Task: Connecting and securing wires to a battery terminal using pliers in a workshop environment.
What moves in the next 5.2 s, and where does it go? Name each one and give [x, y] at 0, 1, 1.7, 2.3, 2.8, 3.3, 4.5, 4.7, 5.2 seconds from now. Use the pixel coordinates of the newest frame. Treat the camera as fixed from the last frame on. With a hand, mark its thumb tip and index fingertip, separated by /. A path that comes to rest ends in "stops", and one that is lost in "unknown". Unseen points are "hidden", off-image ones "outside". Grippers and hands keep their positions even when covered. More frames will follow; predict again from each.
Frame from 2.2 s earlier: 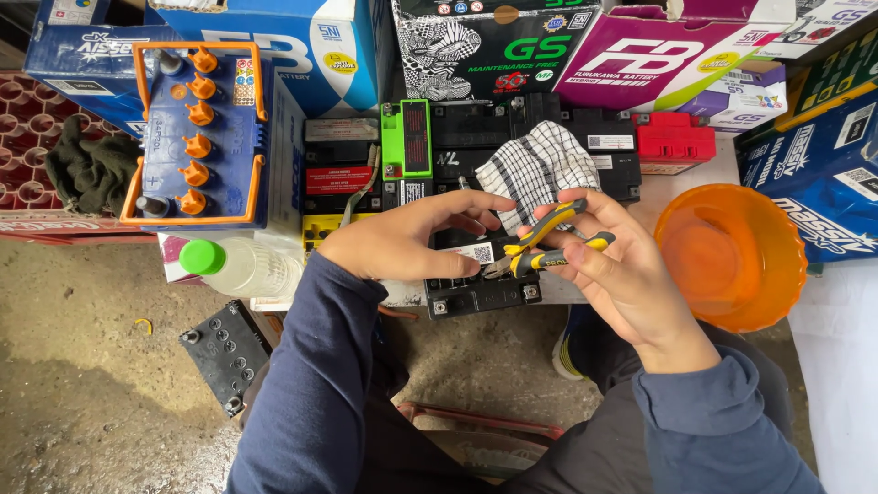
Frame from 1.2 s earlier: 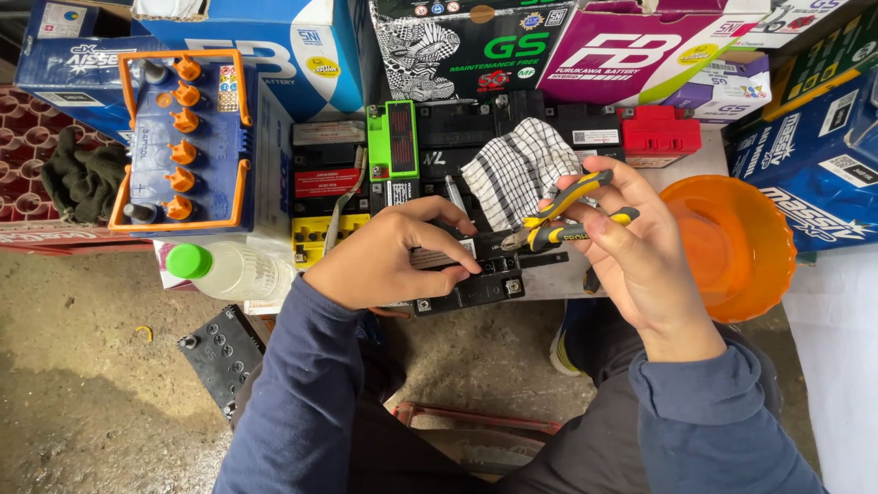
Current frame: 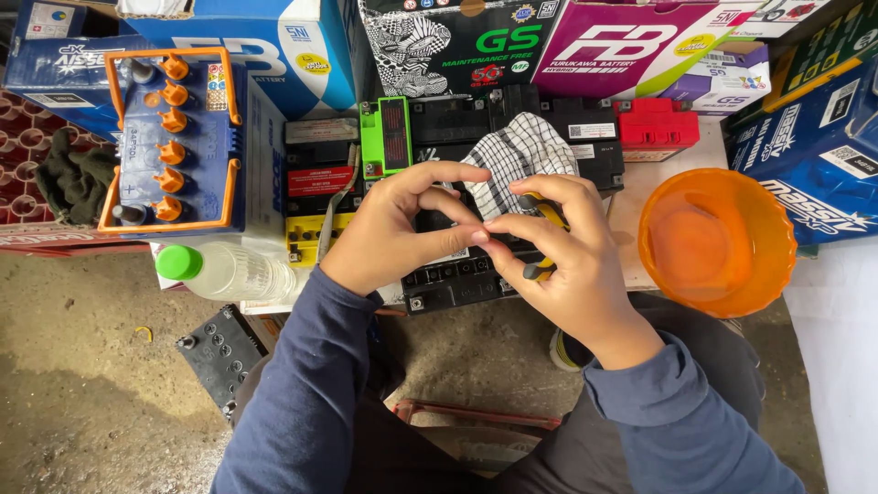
yellow and grey pliers: [543, 236] [537, 302] [535, 291] [536, 309] [572, 312] [505, 257] [486, 257] [487, 257] [488, 251]
left hand: [481, 236]/[486, 178] [473, 216]/[478, 159] [469, 213]/[473, 161] [468, 213]/[473, 164] [448, 206]/[462, 174] [453, 202]/[467, 185] [455, 205]/[470, 192] [456, 206]/[471, 193] [453, 205]/[465, 186]
right hand: [490, 235]/[492, 223] [528, 291]/[526, 286] [532, 286]/[525, 274] [523, 314]/[519, 287] [564, 370]/[555, 262] [488, 288]/[524, 173] [473, 300]/[501, 173] [472, 297]/[495, 194] [475, 279]/[505, 203]

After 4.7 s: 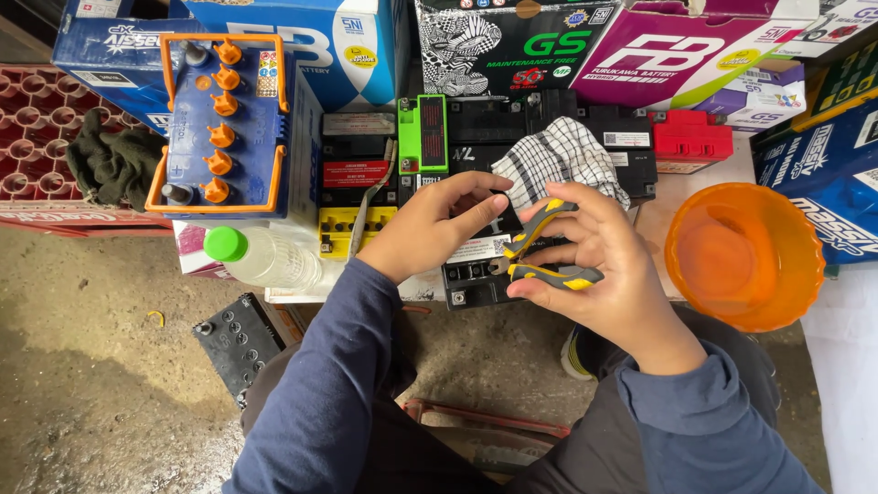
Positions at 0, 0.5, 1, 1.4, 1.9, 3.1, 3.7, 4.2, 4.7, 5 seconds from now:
yellow and grey pliers: [536, 254] [537, 248] [544, 246] [538, 262] [536, 265] [538, 266] [540, 259] [546, 250] [554, 246] [616, 256]
left hand: [502, 203]/[513, 192] [499, 202]/[509, 184] [495, 208]/[504, 175] [494, 210]/[501, 177] [495, 211]/[502, 176] [484, 227]/[497, 193] [484, 226]/[497, 192] [481, 258]/[491, 231] [492, 256]/[496, 243] [495, 241]/[498, 236]
right hand: [517, 293]/[550, 192] [521, 275]/[558, 201] [528, 270]/[568, 198] [523, 295]/[560, 221] [520, 295]/[557, 228] [529, 295]/[568, 235] [530, 286]/[585, 236] [534, 271]/[596, 226] [539, 262]/[603, 218] [631, 238]/[665, 188]

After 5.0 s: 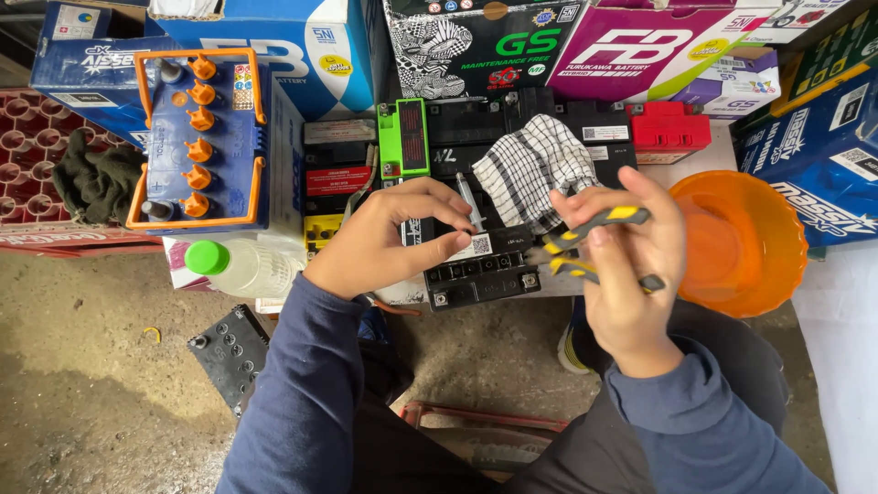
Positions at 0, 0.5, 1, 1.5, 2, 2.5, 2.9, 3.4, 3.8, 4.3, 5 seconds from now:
yellow and grey pliers: [583, 248] [582, 243] [583, 243] [593, 279] [547, 295] [546, 290] [548, 288] [549, 289] [587, 311] [513, 270] [493, 258]
left hand: [466, 240]/[470, 235] [506, 248]/[511, 243] [513, 252]/[517, 254] [494, 224]/[498, 218] [495, 219]/[500, 214] [495, 222]/[499, 213] [495, 221]/[498, 214] [494, 220]/[497, 212] [459, 212]/[468, 205] [428, 252]/[445, 213] [427, 257]/[448, 214]
right hand: [596, 230]/[625, 179] [519, 248]/[518, 239] [523, 242]/[524, 236] [565, 267]/[565, 255] [543, 295]/[541, 288] [544, 289]/[540, 279] [538, 285]/[544, 277] [537, 279]/[543, 274] [566, 338]/[556, 300] [507, 317]/[537, 198] [487, 299]/[510, 174]

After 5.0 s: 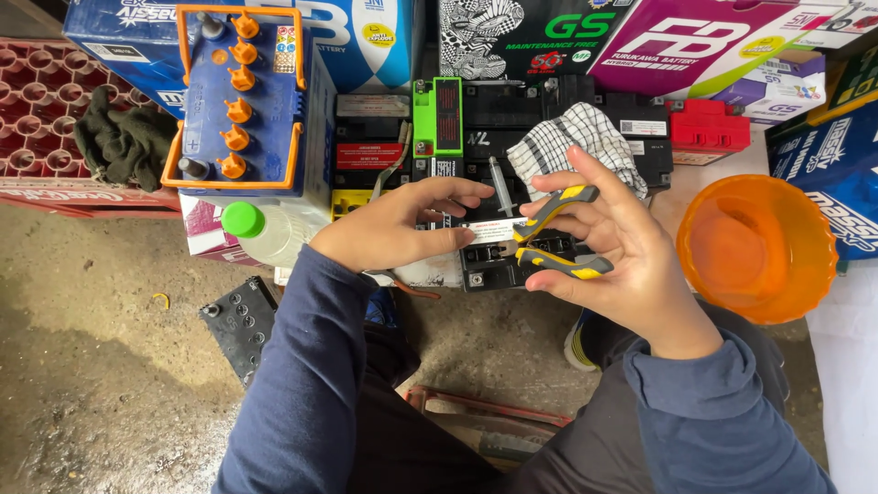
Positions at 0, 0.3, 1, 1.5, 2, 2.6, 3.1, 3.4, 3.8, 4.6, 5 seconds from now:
yellow and grey pliers: [546, 240] [539, 240] [536, 240] [544, 236] [545, 246] [545, 247] [546, 251] [537, 258] [530, 259] [518, 278] [519, 280]
left hand: [469, 237]/[491, 195] [468, 237]/[489, 194] [469, 239]/[490, 195] [471, 238]/[491, 190] [471, 240]/[496, 203] [481, 257]/[498, 245] [474, 247]/[484, 240] [470, 250]/[482, 244] stops
right hand: [534, 282]/[574, 154] [530, 287]/[564, 160] [529, 285]/[553, 179] [539, 262]/[576, 190] [535, 282]/[576, 199] [533, 275]/[583, 207] [530, 285]/[579, 212] [522, 298]/[566, 230] [514, 301]/[561, 230] [497, 321]/[556, 281] [494, 322]/[560, 291]

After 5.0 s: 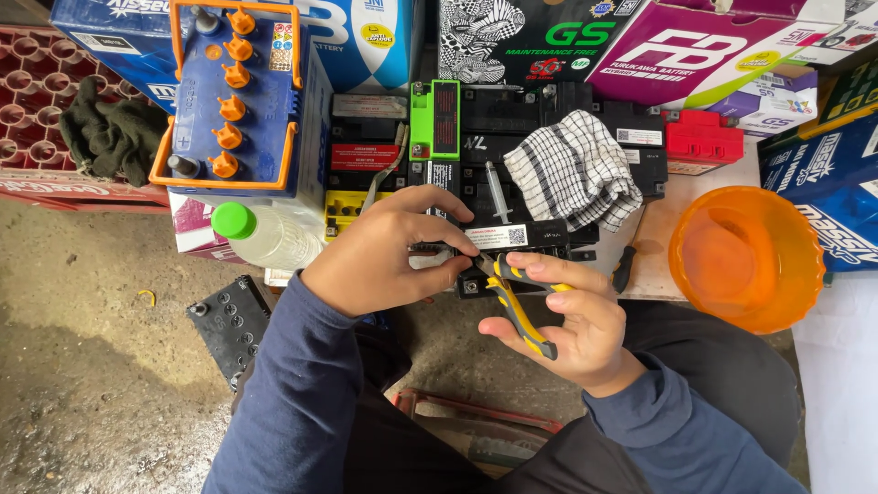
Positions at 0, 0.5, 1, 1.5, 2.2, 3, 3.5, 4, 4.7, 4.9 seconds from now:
yellow and grey pliers: [513, 288] [513, 292] [524, 288] [568, 298] [644, 299] [633, 282] [566, 300] [564, 291] stops
left hand: [466, 263]/[479, 255] [465, 262]/[475, 255] [479, 261]/[484, 249] [509, 273]/[495, 267] [552, 294]/[574, 238] [547, 242]/[561, 183] [518, 190]/[523, 138] stops
right hand: [487, 329]/[554, 301] [485, 334]/[556, 315] [493, 328]/[576, 312] [544, 352]/[656, 319] [581, 292]/[577, 281] [600, 272]/[598, 265] [562, 292]/[560, 282] [560, 282]/[560, 278] stops

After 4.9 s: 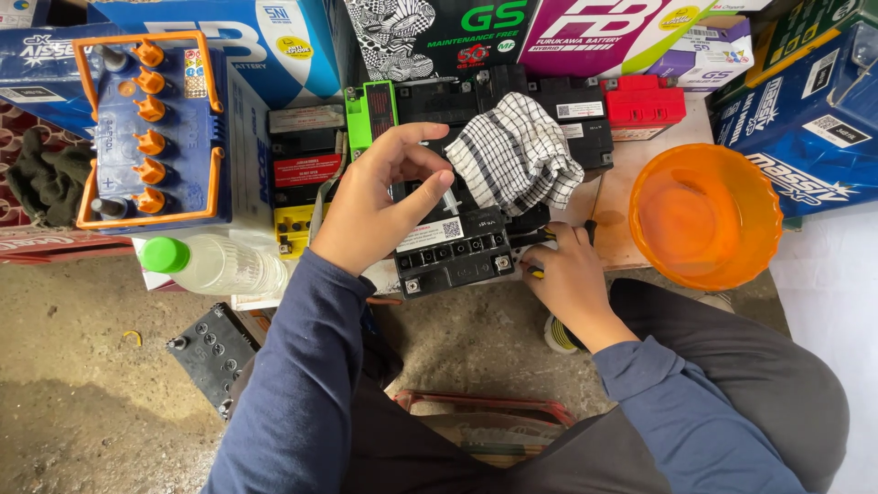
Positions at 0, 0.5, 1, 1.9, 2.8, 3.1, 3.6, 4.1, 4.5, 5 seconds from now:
yellow and grey pliers: [535, 272] [535, 274] [560, 268] [482, 245] [446, 235] [441, 242] [448, 239] [452, 236] [451, 239] [452, 246]
left hand: [448, 177]/[446, 131] [449, 179]/[447, 130] [442, 180]/[439, 134] [398, 241]/[424, 195] [397, 255]/[420, 204] stops
right hand: [527, 267]/[530, 261] [528, 273]/[529, 265] [541, 283]/[549, 256] [483, 298]/[507, 186] [452, 276]/[459, 155] [441, 295]/[447, 168] [454, 280]/[462, 190] [457, 271]/[469, 188] [457, 277]/[470, 192] [455, 297]/[465, 205]

